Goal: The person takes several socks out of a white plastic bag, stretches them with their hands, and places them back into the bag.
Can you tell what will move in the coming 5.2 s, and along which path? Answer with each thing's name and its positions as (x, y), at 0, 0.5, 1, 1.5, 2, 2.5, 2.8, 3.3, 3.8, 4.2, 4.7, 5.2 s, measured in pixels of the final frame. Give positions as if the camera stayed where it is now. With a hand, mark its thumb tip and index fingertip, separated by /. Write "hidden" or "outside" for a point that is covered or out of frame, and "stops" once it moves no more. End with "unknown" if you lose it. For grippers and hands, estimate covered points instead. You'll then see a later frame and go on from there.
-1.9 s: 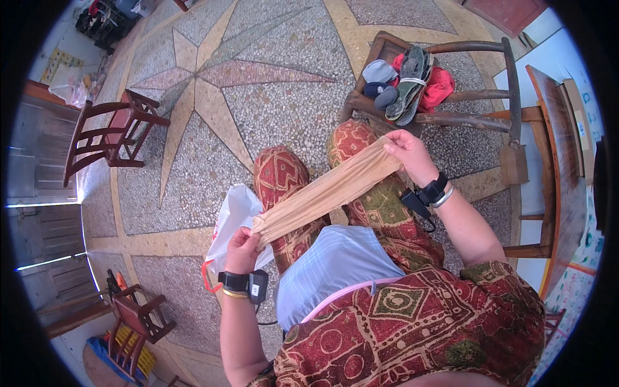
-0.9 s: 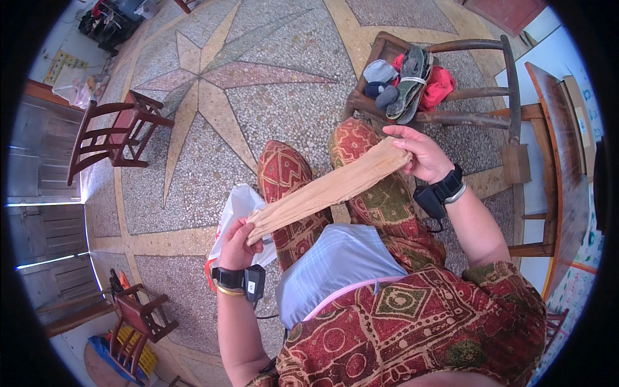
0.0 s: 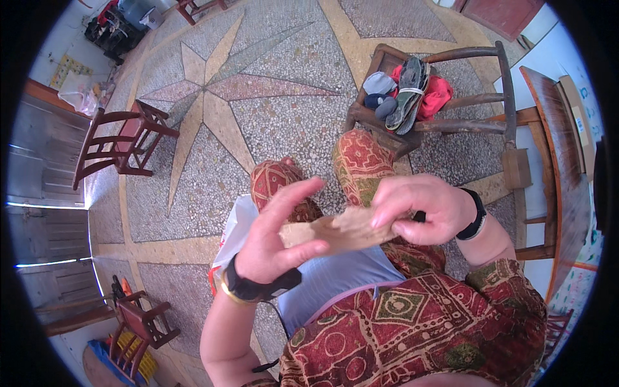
beige sheer sock: (340, 231) (337, 196) (305, 188) (307, 189) (294, 191) (315, 208) (316, 192) (289, 181) (362, 208) (416, 198) (408, 221) (389, 197)
left hand: (323, 244)/(311, 185) (316, 199)/(326, 183) (245, 184)/(270, 154) (254, 179)/(275, 157) (250, 206)/(273, 164) (282, 236)/(297, 184) (287, 218)/(304, 173) (248, 191)/(272, 161) (347, 239)/(359, 222) (364, 262)/(378, 241) (372, 238)/(376, 196) (336, 214)/(333, 216)
right hand: (400, 223)/(379, 220) (363, 218)/(342, 171) (371, 204)/(364, 201) (373, 194)/(361, 193) (369, 194)/(365, 189) (359, 193)/(352, 182) (352, 223)/(339, 186) (359, 203)/(347, 171) (365, 216)/(355, 190) (433, 183)/(433, 178) (432, 193)/(422, 192) (435, 165)/(419, 156)

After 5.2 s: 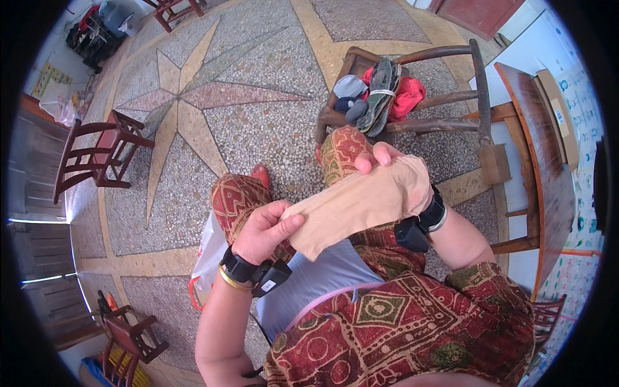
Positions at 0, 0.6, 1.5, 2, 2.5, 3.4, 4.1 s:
beige sheer sock: (356, 203) (328, 200) (327, 215) (305, 212) (313, 197) (441, 120) (535, 146)
left hand: (304, 222)/(302, 224) (305, 213)/(307, 220) (314, 224)/(320, 214) (297, 204)/(304, 195) (299, 201)/(297, 183) (251, 193)/(254, 190) (190, 220)/(195, 217)
right hand: (402, 169)/(385, 160) (359, 187)/(355, 184) (340, 198)/(325, 185) (338, 232)/(327, 221) (330, 199)/(322, 185) (453, 129)/(451, 124) (532, 143)/(542, 132)

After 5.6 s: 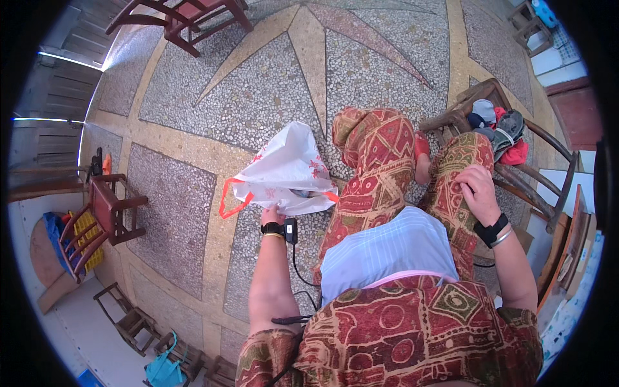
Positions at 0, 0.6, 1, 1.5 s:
white plastic bag with red handles: (285, 174) (276, 161) (276, 120) (335, 103)
left hand: (277, 204)/(276, 204) (249, 171)/(258, 161) (222, 153)/(241, 111) (117, 263)/(150, 124)
right hand: (464, 185)/(463, 182) (461, 182)/(459, 178) (446, 176)/(434, 159) (498, 146)/(501, 135)

